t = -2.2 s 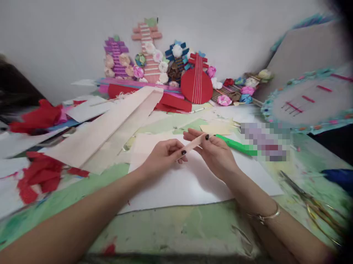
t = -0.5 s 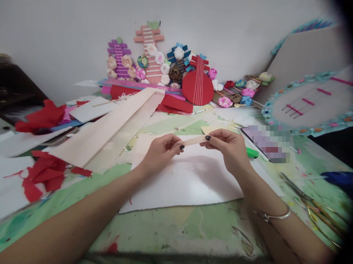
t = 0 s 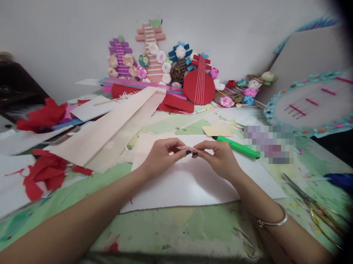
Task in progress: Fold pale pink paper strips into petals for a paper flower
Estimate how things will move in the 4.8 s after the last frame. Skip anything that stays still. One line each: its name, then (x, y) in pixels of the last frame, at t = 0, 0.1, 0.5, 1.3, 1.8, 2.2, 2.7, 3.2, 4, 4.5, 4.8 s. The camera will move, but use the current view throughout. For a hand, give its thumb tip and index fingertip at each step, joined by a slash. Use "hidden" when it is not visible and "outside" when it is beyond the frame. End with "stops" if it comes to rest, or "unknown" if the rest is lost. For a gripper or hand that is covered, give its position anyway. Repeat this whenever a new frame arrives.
narrow folded pale pink paper petal: (191, 149) (192, 149) (191, 150) (188, 147) (188, 144) (202, 134) (204, 138) stops
wide pale pink paper petal piece: hidden hidden hidden hidden hidden hidden hidden (195, 144) (205, 127) (187, 151) (188, 156)
left hand: (191, 150)/(189, 153) (190, 150)/(187, 153) (187, 149)/(185, 157) (182, 143)/(180, 151) (177, 136)/(176, 142) (175, 147)/(173, 141) (165, 138)/(167, 142) (189, 151)/(193, 152) (171, 143)/(174, 140) (181, 159)/(185, 161) (179, 166)/(184, 172)
right hand: (193, 152)/(192, 155) (194, 150)/(193, 156) (195, 150)/(194, 157) (194, 148)/(199, 156) (197, 149)/(198, 153) (209, 141)/(210, 145) (208, 145)/(209, 139) (197, 151)/(196, 132) (225, 128)/(221, 125) (198, 160)/(188, 163) (203, 166)/(197, 169)

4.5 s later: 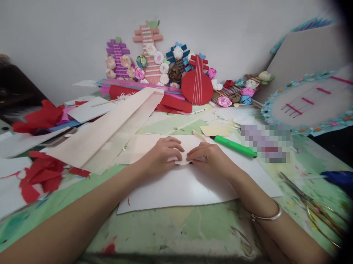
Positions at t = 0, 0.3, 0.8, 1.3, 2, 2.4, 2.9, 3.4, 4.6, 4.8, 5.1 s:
left hand: (179, 159)/(183, 161) (177, 166)/(182, 172) (180, 165)/(185, 171) (180, 164)/(183, 165) (179, 165)/(182, 165) (179, 165)/(182, 165) (180, 164)/(183, 164) (180, 170)/(183, 176) (184, 187)/(189, 174) (186, 190)/(189, 171) (183, 191)/(189, 175)
right hand: (195, 160)/(186, 163) (201, 166)/(195, 169) (196, 165)/(188, 170) (193, 165)/(188, 165) (192, 165)/(188, 167) (192, 166)/(188, 167) (192, 165)/(184, 169) (192, 166)/(185, 171) (192, 165)/(183, 164) (192, 165)/(185, 162) (191, 166)/(185, 161)

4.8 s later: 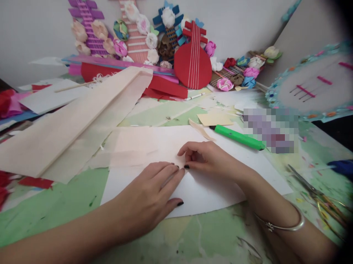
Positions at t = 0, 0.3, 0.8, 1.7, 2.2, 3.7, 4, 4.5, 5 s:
left hand: (182, 197)/(185, 173) (179, 199)/(186, 176) (177, 197)/(186, 177) (176, 198)/(185, 180) (174, 198)/(184, 183) (177, 201)/(183, 179) (178, 201)/(183, 179) (177, 200)/(183, 179) (177, 199)/(185, 177)
right hand: (188, 164)/(180, 159) (187, 164)/(180, 159) (189, 168)/(179, 159) (191, 165)/(189, 158) (201, 158)/(194, 157) (189, 167)/(185, 168) stops

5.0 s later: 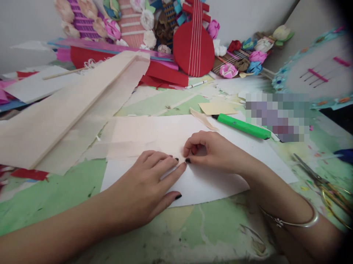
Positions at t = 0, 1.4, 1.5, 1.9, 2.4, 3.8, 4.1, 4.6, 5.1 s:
left hand: (179, 190)/(186, 167) (175, 190)/(182, 166) (176, 195)/(180, 169) (175, 204)/(179, 167) (175, 194)/(182, 169) (161, 166)/(161, 161) (159, 162)/(167, 146) (166, 170)/(173, 152) (162, 160)/(171, 156)
right hand: (190, 158)/(186, 158) (185, 166)/(184, 158) (184, 166)/(184, 159) (185, 166)/(184, 159) (182, 164)/(184, 160) (183, 166)/(186, 162) (200, 154)/(197, 151) (194, 142)/(188, 136) (191, 158)/(184, 153)

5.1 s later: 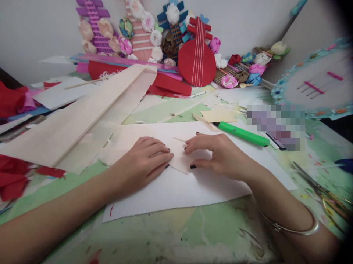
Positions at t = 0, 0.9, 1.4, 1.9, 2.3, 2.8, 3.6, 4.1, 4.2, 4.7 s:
wide pale pink paper petal piece: (179, 150) (175, 149) (175, 153) (178, 156) (178, 159) stops
left hand: (167, 163)/(175, 160) (163, 158)/(168, 158) (159, 159)/(169, 164) (164, 170)/(171, 180) (167, 168)/(174, 177) (168, 168)/(171, 169) (169, 166)/(171, 172) (167, 171)/(173, 177) (167, 175)/(173, 180) (168, 181)/(174, 182)
right hand: (193, 162)/(186, 157) (189, 156)/(182, 156) (195, 166)/(187, 169) unknown

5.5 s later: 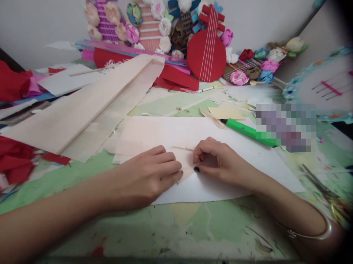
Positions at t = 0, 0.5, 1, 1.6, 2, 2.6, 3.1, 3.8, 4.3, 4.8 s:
left hand: (178, 180)/(182, 181) (177, 180)/(181, 178) (178, 180)/(181, 180) (176, 181)/(180, 180) (174, 179)/(182, 180) (174, 171)/(179, 163) (169, 159)/(172, 158) (171, 163)/(172, 159) (170, 167)/(171, 161) (166, 167)/(170, 161)
right hand: (202, 165)/(198, 166) (198, 181)/(192, 187) (197, 195)/(189, 197) (194, 194)/(186, 196) (193, 193)/(186, 193) (193, 194)/(185, 194) (193, 194)/(184, 194) (187, 188)/(179, 187) (180, 189)/(176, 185) (180, 196)/(182, 195)

